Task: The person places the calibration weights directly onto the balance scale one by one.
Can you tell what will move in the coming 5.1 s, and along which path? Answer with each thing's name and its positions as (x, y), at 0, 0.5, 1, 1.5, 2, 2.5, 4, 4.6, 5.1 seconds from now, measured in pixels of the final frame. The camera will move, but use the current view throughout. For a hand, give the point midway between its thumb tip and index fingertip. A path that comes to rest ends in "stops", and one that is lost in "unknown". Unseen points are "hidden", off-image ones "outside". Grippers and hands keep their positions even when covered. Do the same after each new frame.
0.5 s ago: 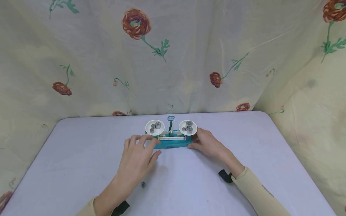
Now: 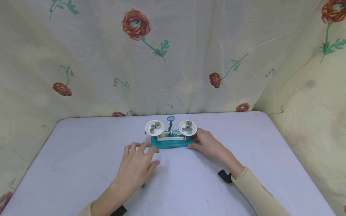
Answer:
small metal calibration weight: (143, 186) hidden hidden hidden hidden (155, 152) hidden hidden hidden
left hand: (163, 155) (156, 175) (151, 183) (150, 175) (151, 167) (164, 150) (164, 129) stops

